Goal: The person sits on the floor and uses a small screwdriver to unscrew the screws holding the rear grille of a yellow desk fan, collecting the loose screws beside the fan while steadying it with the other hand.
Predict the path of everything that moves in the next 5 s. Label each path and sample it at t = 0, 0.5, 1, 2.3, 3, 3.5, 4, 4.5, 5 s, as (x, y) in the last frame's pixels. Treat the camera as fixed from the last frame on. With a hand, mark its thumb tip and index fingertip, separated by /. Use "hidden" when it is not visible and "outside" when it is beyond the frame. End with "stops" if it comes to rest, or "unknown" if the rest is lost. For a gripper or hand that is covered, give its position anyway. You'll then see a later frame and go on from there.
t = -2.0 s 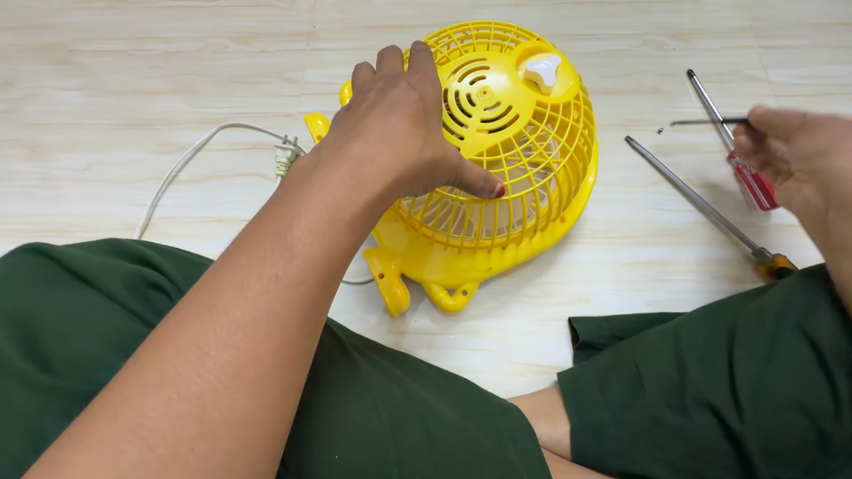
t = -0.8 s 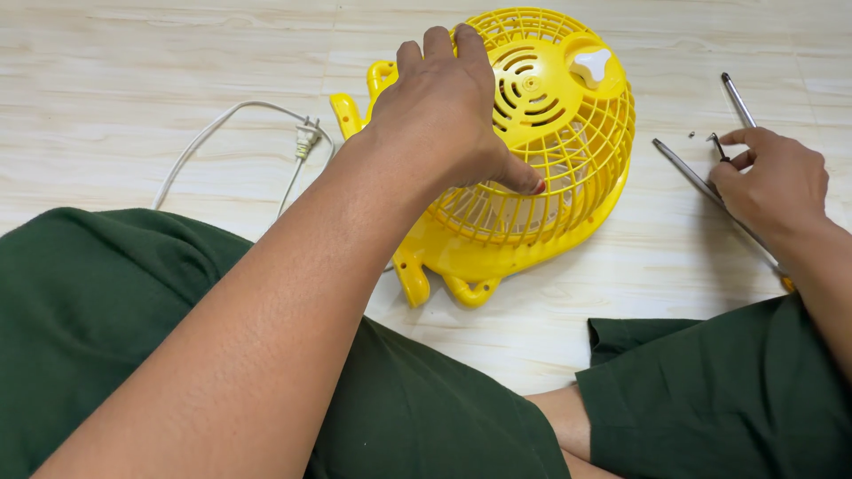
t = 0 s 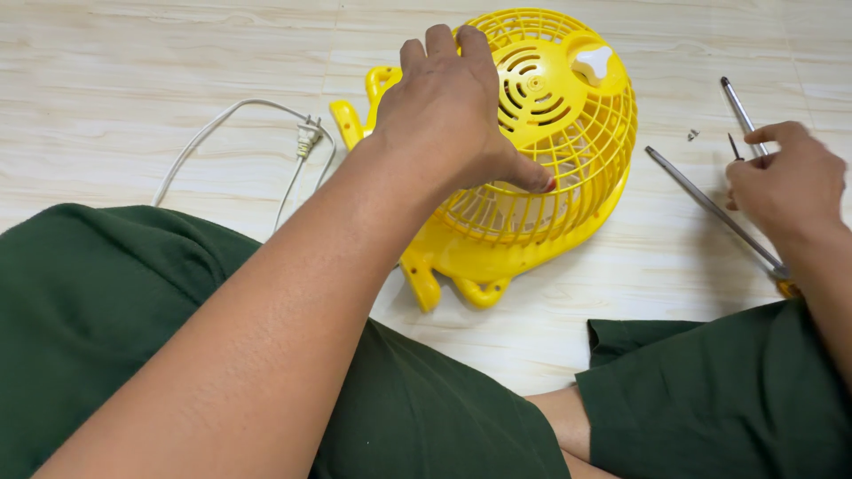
yellow desk fan: (506, 150) (510, 155) (520, 136) (525, 140) (532, 145) stops
small black screwdriver: (739, 158) (697, 226) (674, 217) (654, 205) (646, 210) (644, 214) (655, 211) (647, 213) (656, 211)
left hand: (541, 191)/(457, 31) (497, 202)/(442, 47) (532, 196)/(474, 30) (533, 203)/(471, 33) (557, 206)/(573, 95) (498, 213)/(427, 212) (516, 203)/(484, 217) (509, 206)/(490, 202) (509, 207)/(490, 201)
right hand: (744, 172)/(750, 146) (725, 230)/(693, 222) (674, 225)/(678, 213) (672, 206)/(662, 194) (648, 220)/(655, 186) (644, 216)/(647, 198) (645, 208)/(650, 177) (660, 210)/(648, 183) (666, 203)/(663, 175)

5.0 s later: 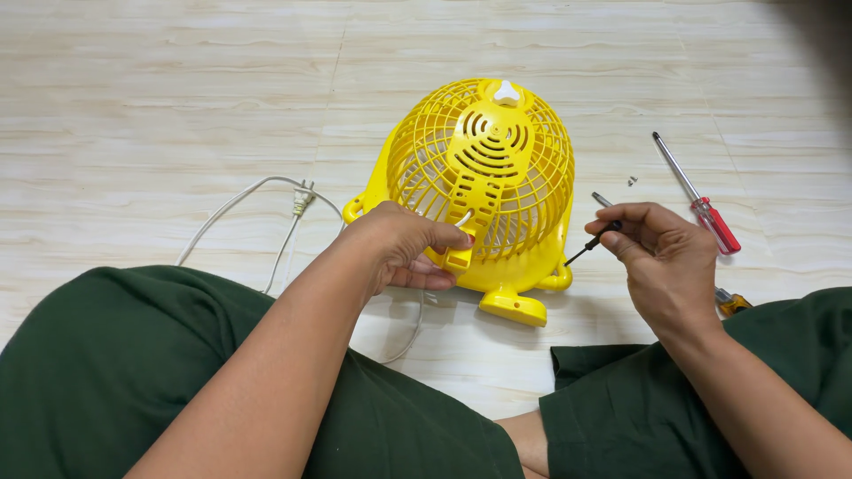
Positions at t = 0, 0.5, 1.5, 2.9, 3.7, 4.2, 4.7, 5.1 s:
small black screwdriver: (595, 241) (598, 244) (594, 239) hidden hidden (611, 235) (593, 238) (590, 240)
left hand: (467, 242)/(456, 239) (465, 244)/(453, 243) (465, 245)/(453, 243) (463, 251)/(440, 260) (459, 254)/(426, 248) (563, 284)/(560, 277) (553, 292)/(551, 275) (557, 291)/(552, 270)
right hand: (602, 234)/(597, 210) (601, 237)/(598, 208) (601, 236)/(597, 207) (567, 264)/(577, 253) (610, 246)/(612, 241) (615, 226)/(624, 209) (599, 234)/(603, 218) (596, 244)/(596, 223)

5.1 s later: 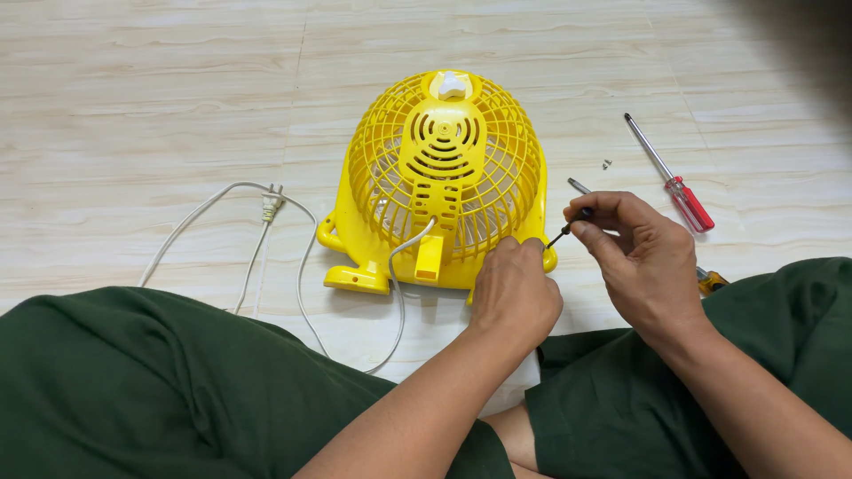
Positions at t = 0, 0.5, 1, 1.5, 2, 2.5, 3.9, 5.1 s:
yellow desk fan: (443, 186) (442, 188) (441, 187) (439, 187) (439, 187) (439, 187) (442, 178) (442, 158)
small black screwdriver: (571, 225) (572, 228) (571, 228) (582, 221) (620, 250) hidden (642, 190) (564, 237)
small metal screw: hidden hidden hidden hidden (578, 210) (631, 168) (605, 173) (605, 173)
left hand: (542, 279)/(536, 257) (547, 253)/(543, 241) (545, 252)/(539, 247) (534, 260)/(536, 246) (574, 206)/(573, 212) (512, 137)/(508, 108) (453, 155)/(380, 83) (472, 222)/(420, 206)
right hand: (578, 229)/(577, 207) (583, 231)/(576, 212) (582, 225)/(580, 202) (600, 215)/(599, 195) (601, 204)/(586, 226) (627, 167)/(634, 180) (648, 169)/(633, 160) (581, 242)/(585, 222)

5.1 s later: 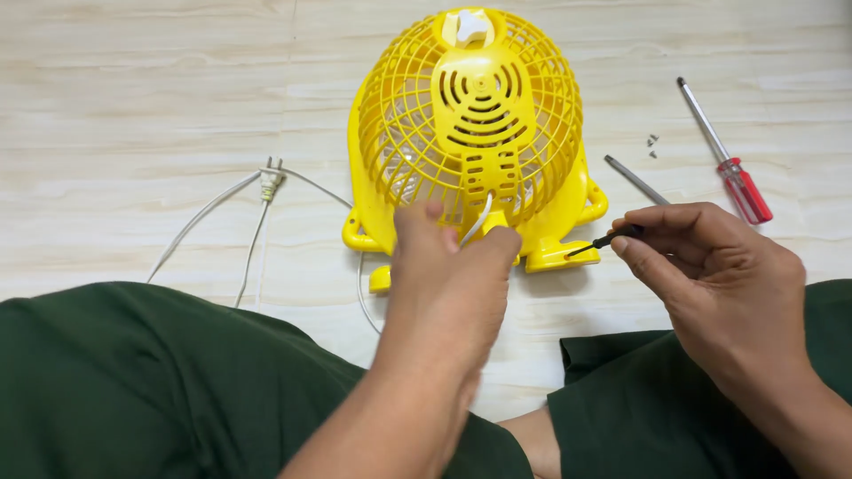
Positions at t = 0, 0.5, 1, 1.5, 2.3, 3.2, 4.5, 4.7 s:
small black screwdriver: (606, 239) (592, 246) (585, 248) (589, 247) (565, 254) (578, 251) hidden hidden
left hand: (506, 226)/(442, 198) (483, 238)/(487, 251) (504, 225)/(503, 242) (516, 229)/(502, 238) (502, 226)/(499, 230) (506, 224)/(496, 231) (574, 250)/(586, 244) (578, 236)/(579, 229)
right hand: (627, 247)/(632, 222) (608, 256)/(617, 235) (600, 258)/(607, 236) (580, 257)/(594, 234) (595, 245)/(569, 237) (604, 249)/(581, 236) (599, 250)/(593, 185) (604, 247)/(593, 219)

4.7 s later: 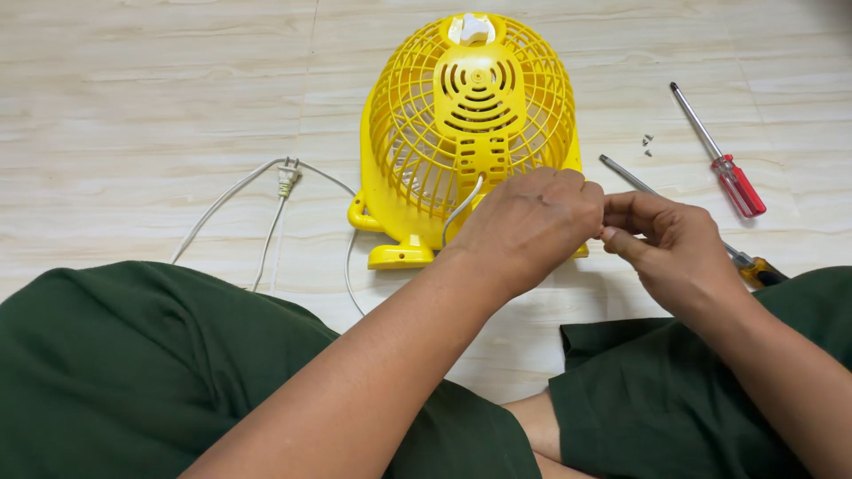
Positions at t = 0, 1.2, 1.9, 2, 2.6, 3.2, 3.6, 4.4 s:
left hand: (574, 220)/(575, 214) (602, 230)/(577, 215) (587, 221)/(575, 215) (591, 217)/(566, 216) (595, 196)/(560, 194) (591, 213)/(562, 210) (590, 216)/(560, 215) (589, 219)/(554, 221)
right hand: (603, 236)/(591, 210) (568, 248)/(560, 229) (595, 238)/(578, 214) (593, 238)/(577, 217) (589, 239)/(576, 222) stops

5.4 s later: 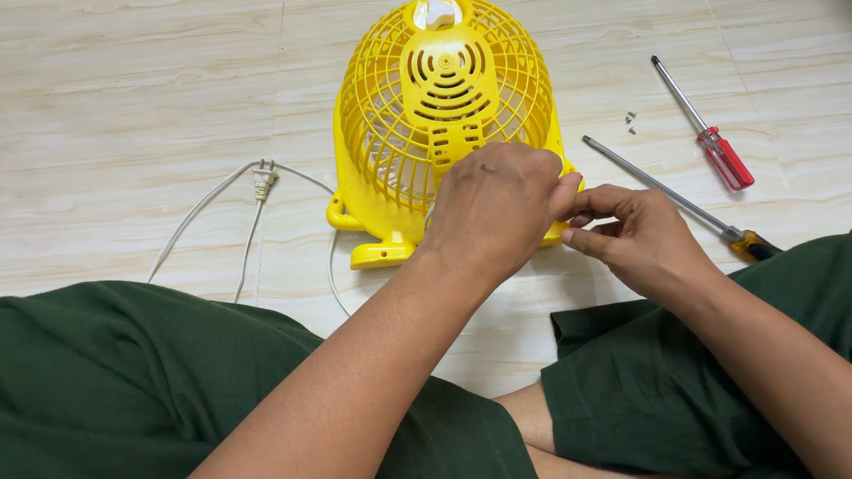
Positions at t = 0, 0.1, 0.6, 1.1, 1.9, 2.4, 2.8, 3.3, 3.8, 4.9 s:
small black screwdriver: hidden hidden (593, 184) (580, 202) (569, 212) (570, 212) (575, 209) (672, 132) (807, 61) (770, 106)
small metal screw: hidden hidden hidden hidden hidden hidden (544, 228) (602, 168) (648, 126) (626, 129)
left hand: (575, 183)/(541, 188) (574, 184)/(540, 188) (450, 96)/(407, 99) (441, 141)/(404, 24) (428, 149)/(416, 50) (427, 146)/(416, 49) (428, 146)/(416, 50) (575, 139)/(568, 65) (637, 124)/(634, 129) (564, 18)/(523, 6)
right hand: (569, 235)/(556, 211) (569, 232)/(556, 209) (589, 199)/(598, 154) (591, 202)/(611, 177) (576, 219)/(595, 199) (580, 221)/(597, 200) (583, 215)/(604, 191) (700, 119)/(727, 91) (840, 48)/outside (810, 92)/(807, 95)

